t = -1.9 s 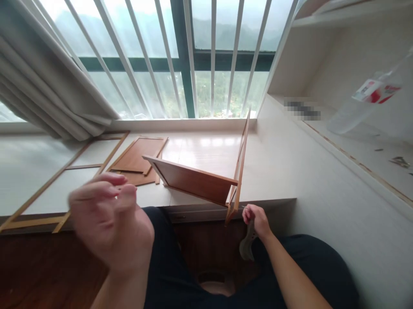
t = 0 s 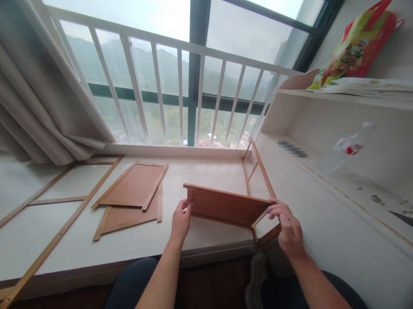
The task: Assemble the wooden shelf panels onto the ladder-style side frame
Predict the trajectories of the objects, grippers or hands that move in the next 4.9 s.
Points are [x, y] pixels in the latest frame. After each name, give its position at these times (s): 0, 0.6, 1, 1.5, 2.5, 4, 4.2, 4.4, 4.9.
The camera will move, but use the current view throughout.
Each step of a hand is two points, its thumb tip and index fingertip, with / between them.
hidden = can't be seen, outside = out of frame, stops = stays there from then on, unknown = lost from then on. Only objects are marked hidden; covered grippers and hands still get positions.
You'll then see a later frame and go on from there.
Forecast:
wooden ladder-style side frame with attached shelf panel: [236, 210] [232, 210] [225, 211] [224, 210] [226, 215] [224, 221] stops
small metal hex key: [266, 215] [261, 219] [244, 231] [242, 232] [255, 231] [268, 235] stops
left hand: [192, 202]/[191, 201] [185, 205]/[184, 205] [199, 217]/[199, 221] [223, 248]/[220, 249] [188, 214]/[189, 221] [164, 214]/[163, 217] stops
right hand: [284, 214]/[271, 221] [275, 219]/[263, 228] [259, 231]/[247, 241] [256, 232]/[244, 242] [266, 234]/[260, 247] [280, 236]/[269, 249] stops

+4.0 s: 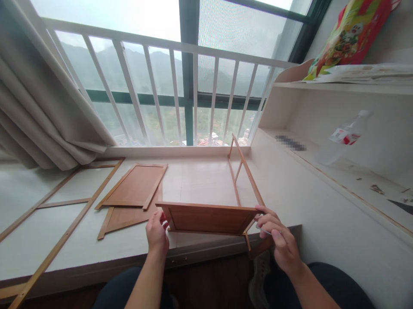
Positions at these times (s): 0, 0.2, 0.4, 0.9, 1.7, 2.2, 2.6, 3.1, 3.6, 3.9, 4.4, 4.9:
wooden ladder-style side frame with attached shelf panel: [219, 216] [220, 216] [220, 216] [219, 217] [220, 217] [219, 216] [219, 217] [219, 217] [218, 216] [216, 214] [209, 211] [199, 213]
small metal hex key: [261, 228] [262, 229] [262, 229] [260, 227] [262, 230] [262, 230] [260, 228] [261, 230] [257, 229] [254, 234] [226, 233] [257, 260]
left hand: [162, 212]/[162, 215] [163, 212]/[162, 215] [163, 212]/[162, 216] [165, 213]/[164, 215] [163, 212]/[162, 216] [162, 213]/[161, 219] [156, 210]/[156, 214] [145, 204]/[144, 209] [154, 201]/[151, 207] [156, 199]/[154, 207] [186, 230]/[187, 229] [222, 256]/[222, 259]
right hand: [273, 228]/[263, 241] [274, 228]/[264, 241] [274, 228]/[263, 241] [274, 227]/[263, 241] [274, 227]/[263, 240] [275, 227]/[266, 242] [275, 228]/[265, 242] [275, 228]/[265, 243] [271, 230]/[260, 243] [265, 234]/[253, 244] [240, 238]/[229, 250] [273, 259]/[254, 272]

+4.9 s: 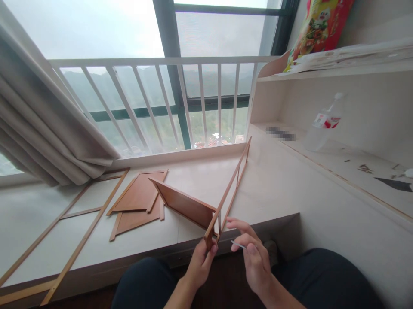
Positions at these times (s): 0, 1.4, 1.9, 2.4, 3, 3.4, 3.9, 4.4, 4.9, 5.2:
wooden ladder-style side frame with attached shelf panel: [197, 210] [174, 189] [173, 184] [173, 186] [173, 189] [177, 189] stops
small metal hex key: [237, 245] [272, 225] [271, 226] [270, 225] [254, 234] [255, 238] [243, 272] [221, 274] [234, 241] [241, 224]
left hand: [215, 246]/[217, 249] [154, 175]/[153, 182] [163, 163]/[164, 164] unknown
right hand: [251, 242]/[235, 254] [283, 227]/[272, 236] [281, 226]/[271, 237] [279, 224]/[268, 236] [259, 230]/[263, 246] [258, 234]/[266, 248] [238, 263]/[249, 271] [219, 265]/[226, 271] [270, 193]/[264, 202] [260, 190]/[257, 198]

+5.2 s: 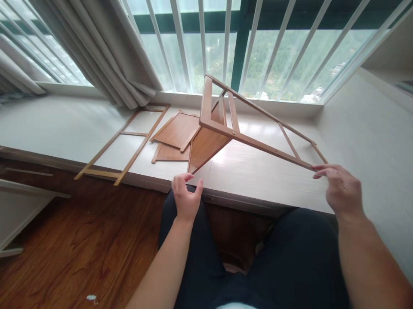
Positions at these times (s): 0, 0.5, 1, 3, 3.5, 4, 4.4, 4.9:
wooden ladder-style side frame with attached shelf panel: [216, 137] [215, 140] [219, 135] [245, 119] [245, 119] [245, 119] [245, 119] [221, 124]
wooden shelf panel: [177, 131] [177, 131] [177, 131] hidden hidden [310, 230] [334, 242] [342, 245]
small metal hex key: [276, 196] [305, 176] hidden [254, 204] hidden hidden hidden hidden
left hand: [198, 181]/[194, 180] [194, 172]/[195, 160] [202, 169]/[197, 157] unknown
right hand: [330, 172]/[315, 179] [315, 173]/[307, 183] [319, 174]/[308, 182] [262, 200]/[246, 204] [304, 208]/[291, 225] [357, 243]/[328, 232] [370, 237]/[342, 228] [373, 239]/[346, 231]

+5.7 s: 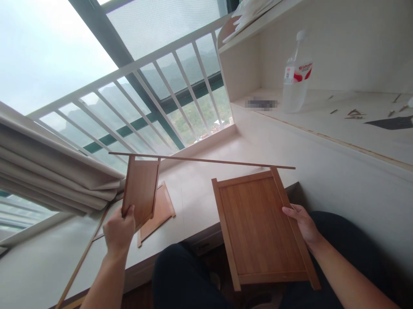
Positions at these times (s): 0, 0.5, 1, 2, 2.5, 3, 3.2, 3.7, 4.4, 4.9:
wooden ladder-style side frame with attached shelf panel: [145, 185] [141, 185] [150, 193] [147, 198] [147, 198] [143, 201] [140, 202] [131, 203] [165, 173] [183, 159]
wooden shelf panel: [261, 228] [261, 233] [258, 232] [252, 232] [234, 237] [224, 233] [229, 234] [231, 240] [231, 239] [226, 239]
left hand: [133, 206]/[131, 211] [124, 194]/[121, 192] [133, 192]/[129, 194] [202, 227]/[204, 224] [209, 236]/[216, 234] [202, 236]/[210, 233] [204, 236]/[212, 233] [207, 239]/[215, 236] [211, 240]/[218, 237] [211, 241]/[217, 237]
right hand: [282, 207]/[276, 209] [277, 210]/[272, 213] [273, 209]/[268, 213] [265, 206]/[260, 209] [258, 189]/[257, 194] [243, 161]/[248, 163] [246, 172]/[255, 175] [234, 188]/[232, 188] [274, 203]/[269, 201] [286, 206]/[282, 204]

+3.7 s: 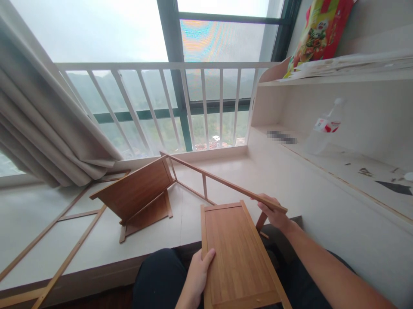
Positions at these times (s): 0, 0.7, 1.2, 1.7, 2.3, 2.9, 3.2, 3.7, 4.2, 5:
wooden ladder-style side frame with attached shelf panel: [143, 186] [193, 167] [220, 159] [226, 155] [229, 155] [229, 155] [229, 156] [233, 155] [229, 155] [229, 155]
wooden shelf panel: [239, 256] [238, 255] [234, 253] [213, 240] [191, 210] [204, 194] [203, 190] [203, 183] [208, 183] [214, 181]
left hand: [216, 248]/[218, 248] [220, 250]/[221, 250] [221, 251]/[220, 249] [199, 244]/[198, 248] [178, 210]/[169, 216] [196, 190]/[189, 190] [194, 183]/[187, 185] [193, 175]/[185, 175] [201, 173]/[192, 174] [208, 175]/[202, 176]
right hand: [257, 202]/[250, 201] [297, 226]/[287, 223] [314, 230]/[303, 229] [290, 227]/[286, 233] [275, 234]/[275, 235] [244, 258]/[251, 262] [224, 283]/[225, 272] [234, 244]/[227, 244] [242, 193]/[240, 190] [230, 186]/[231, 189]

